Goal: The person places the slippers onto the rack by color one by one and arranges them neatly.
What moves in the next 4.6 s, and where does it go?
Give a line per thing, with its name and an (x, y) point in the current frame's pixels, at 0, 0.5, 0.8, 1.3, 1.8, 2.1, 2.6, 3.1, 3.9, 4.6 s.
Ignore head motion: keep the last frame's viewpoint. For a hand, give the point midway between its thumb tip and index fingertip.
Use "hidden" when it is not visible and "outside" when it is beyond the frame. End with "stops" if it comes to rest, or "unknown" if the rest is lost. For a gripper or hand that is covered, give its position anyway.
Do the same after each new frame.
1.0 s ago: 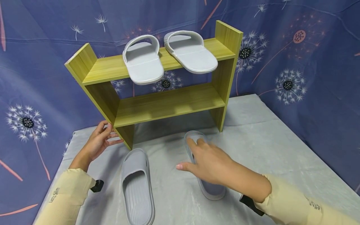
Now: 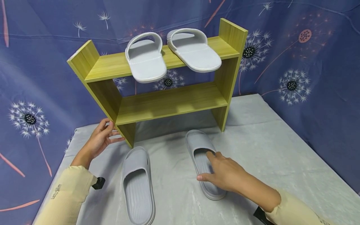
gray slipper: (205, 164) (205, 164) (205, 164) (205, 164) (205, 164) (203, 163) (202, 164) (202, 163) (200, 164) (197, 159)
right hand: (206, 167) (215, 173) (216, 175) (216, 182) (214, 183) (215, 180) (219, 179) (220, 176) (219, 177) (219, 174)

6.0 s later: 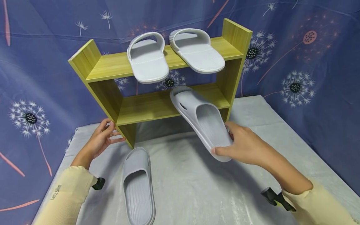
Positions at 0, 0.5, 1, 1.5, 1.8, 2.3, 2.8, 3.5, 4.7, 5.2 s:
gray slipper: (204, 121) (206, 110) (207, 104) (206, 99) stops
right hand: (221, 141) (222, 129) (220, 121) (219, 114) (218, 114) (218, 112) (216, 110) (214, 110) (209, 102) (194, 119)

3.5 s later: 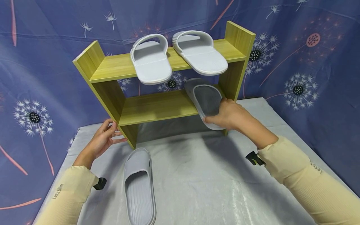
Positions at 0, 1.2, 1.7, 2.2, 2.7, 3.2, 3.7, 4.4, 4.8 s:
right hand: (217, 112) (212, 104) (196, 120) (188, 139) (176, 156) (164, 177) (156, 193) (145, 208) (142, 211)

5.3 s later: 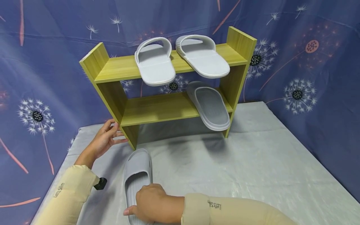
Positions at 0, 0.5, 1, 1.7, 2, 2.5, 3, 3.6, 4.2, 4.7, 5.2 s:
gray slipper: (138, 186) (138, 186) (138, 186) (138, 186) (137, 186) (139, 185) (145, 182) (155, 178) (160, 168) (164, 156) (169, 136)
right hand: (136, 212) (130, 218) (135, 213) (135, 207) (139, 204) (153, 195) (161, 188) (169, 183) (177, 179) (182, 165) (184, 145)

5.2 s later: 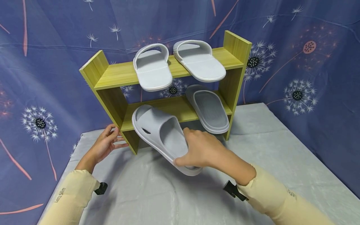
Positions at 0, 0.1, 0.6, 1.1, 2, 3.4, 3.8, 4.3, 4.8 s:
gray slipper: (168, 139) (168, 136) (170, 124) (171, 116) (173, 112) stops
right hand: (183, 148) (184, 146) (182, 132) (181, 125) (177, 124) (174, 118) (178, 113) (188, 112) (213, 114)

